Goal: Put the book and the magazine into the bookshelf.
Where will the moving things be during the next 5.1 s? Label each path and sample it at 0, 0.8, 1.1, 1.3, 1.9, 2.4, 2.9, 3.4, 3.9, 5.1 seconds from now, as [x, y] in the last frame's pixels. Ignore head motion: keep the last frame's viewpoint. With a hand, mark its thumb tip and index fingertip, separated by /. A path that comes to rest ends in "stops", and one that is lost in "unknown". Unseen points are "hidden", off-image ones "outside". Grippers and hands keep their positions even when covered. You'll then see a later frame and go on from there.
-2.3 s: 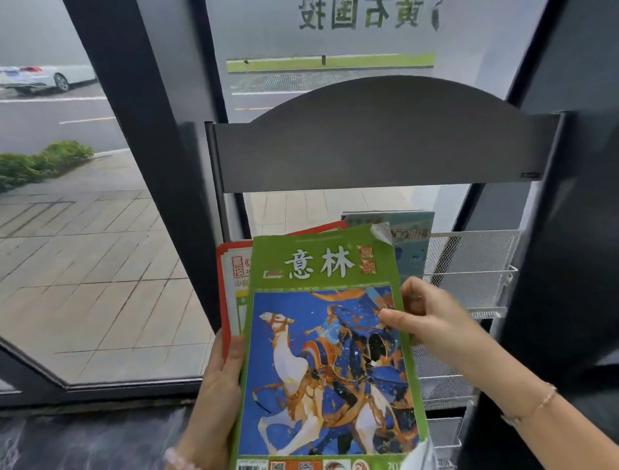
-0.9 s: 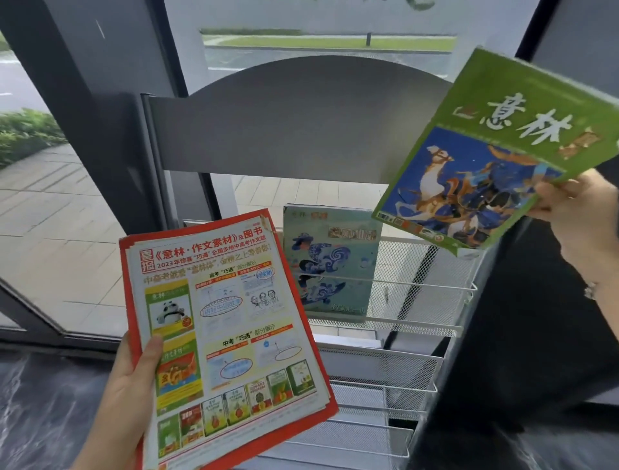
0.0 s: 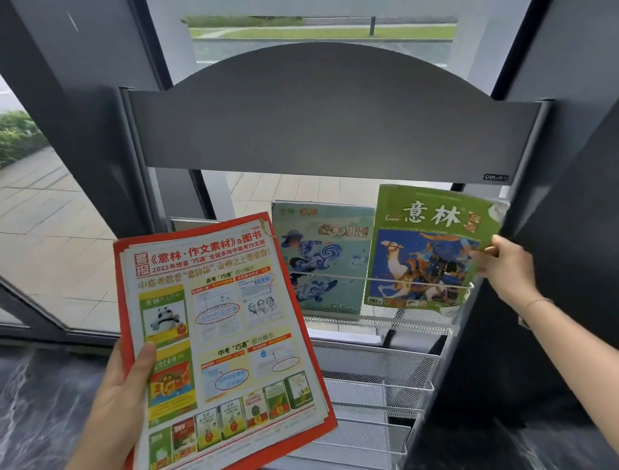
green magazine with camel cover: [430, 252] [419, 268] [429, 276] stops
green and yellow magazine with red-bordered back: [221, 344] [259, 329] [261, 334] [254, 344] [186, 275] [197, 259] [202, 303] [214, 331] [222, 344] [213, 352]
left hand: [156, 335]/[153, 317] [197, 315]/[195, 301] [194, 318]/[196, 306] [190, 332]/[196, 308] [145, 253]/[140, 247] [162, 242]/[168, 236] [171, 290]/[176, 280] [181, 317]/[184, 322] [186, 328]/[191, 339] [155, 271]/[160, 274]
right hand: [470, 248]/[466, 247] [465, 262]/[462, 269] [419, 270]/[419, 262] [329, 277]/[316, 269] [256, 257]/[248, 251] [257, 256]/[254, 251] [248, 303]/[250, 297] [254, 329]/[254, 326] [262, 341]/[260, 349] [264, 306]/[263, 305]

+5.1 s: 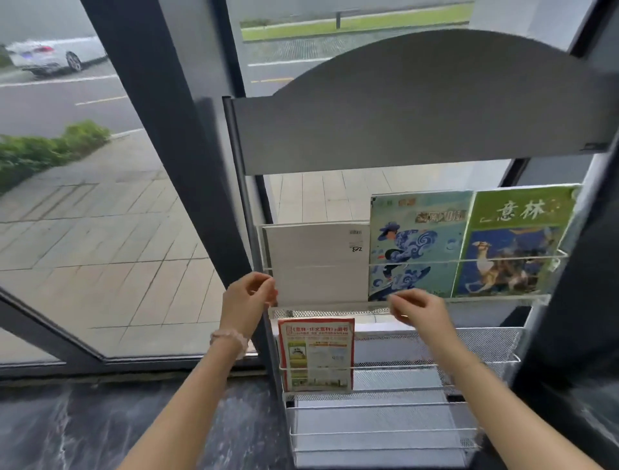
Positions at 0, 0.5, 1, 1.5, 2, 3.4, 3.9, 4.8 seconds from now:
drawing book with cartoon cats: [317, 264] [317, 264] [319, 264] [318, 236] [331, 239] [335, 252] [318, 201] [317, 267]
left hand: [276, 279]/[279, 282] [269, 225]/[278, 211] [262, 230]/[265, 235] [256, 199]/[259, 197] [243, 220]/[252, 213] [265, 218]/[262, 212] [261, 172]/[255, 156] [271, 239]/[266, 235]
right hand: [390, 299]/[388, 298] [359, 220]/[355, 208] [360, 224]/[357, 219] [371, 193]/[367, 188] [397, 235]/[376, 269] [385, 210]/[387, 192] [371, 157]/[370, 151] [356, 226]/[353, 224]

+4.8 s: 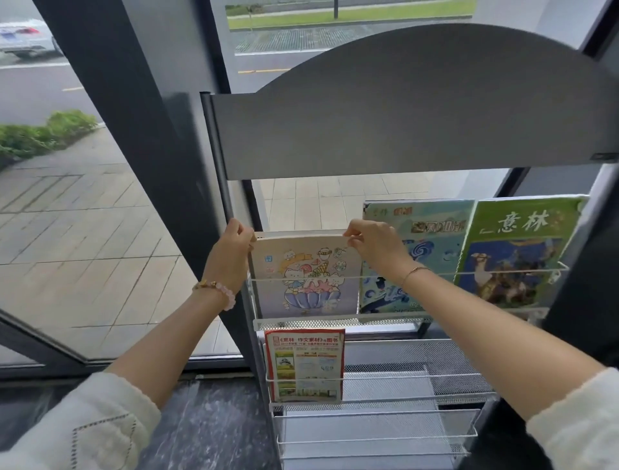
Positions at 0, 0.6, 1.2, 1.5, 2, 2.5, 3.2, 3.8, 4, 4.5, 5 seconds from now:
green magazine with light blue back: [418, 254] [418, 254] [424, 258] [446, 215] [450, 277] [454, 295] [422, 248] [421, 222] [413, 243] [408, 260] [406, 259]
left hand: [257, 249]/[252, 245] [299, 214]/[305, 198] [377, 210]/[373, 210] [388, 168]/[389, 170] [364, 165]/[344, 123] [453, 258]/[453, 226] [363, 198]/[382, 182] [374, 184]/[378, 168] [375, 203]/[379, 191] [376, 217]/[372, 203] [374, 221]/[373, 201]
right hand: [349, 236]/[346, 234] [455, 207]/[449, 195] [473, 201]/[469, 200] [510, 164]/[511, 154] [534, 175]/[515, 194] [450, 202]/[481, 128] [509, 186]/[510, 171] [481, 171]/[486, 167] [470, 197]/[473, 179] [465, 211]/[460, 198] [471, 214]/[466, 189]

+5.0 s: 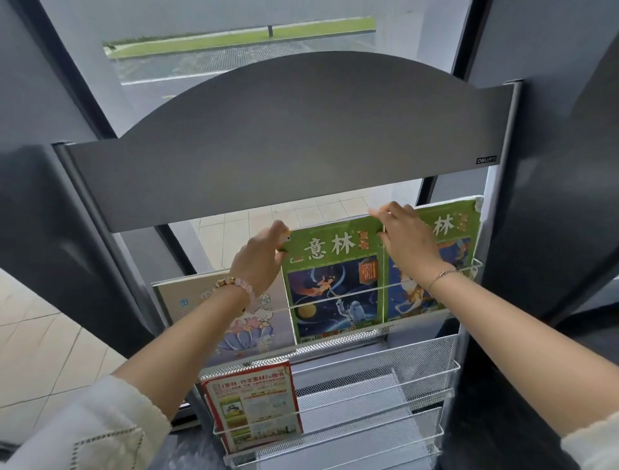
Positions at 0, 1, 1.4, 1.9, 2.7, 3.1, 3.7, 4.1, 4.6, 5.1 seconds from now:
green and yellow magazine with red-bordered back: [251, 407] [247, 404] [246, 409] [235, 435] [241, 393] [229, 378] [240, 387] [247, 396] [250, 407] [253, 404]
green magazine with light blue back: [335, 279] [351, 260] stops
left hand: [288, 250]/[283, 230] [224, 412]/[229, 396] [228, 415]/[225, 395] outside/[245, 445] [164, 385]/[179, 358] [153, 351]/[154, 337] [189, 391]/[197, 362] [193, 403]/[206, 369] [199, 419]/[208, 391] [198, 406]/[212, 376]
right hand: [380, 229]/[372, 205] [290, 396]/[294, 376] [278, 388]/[279, 393] [281, 414]/[286, 399] [313, 319]/[326, 286] [292, 327]/[276, 325] [283, 366]/[279, 356] [287, 373]/[288, 372] [288, 381]/[282, 379] [294, 387]/[295, 385]

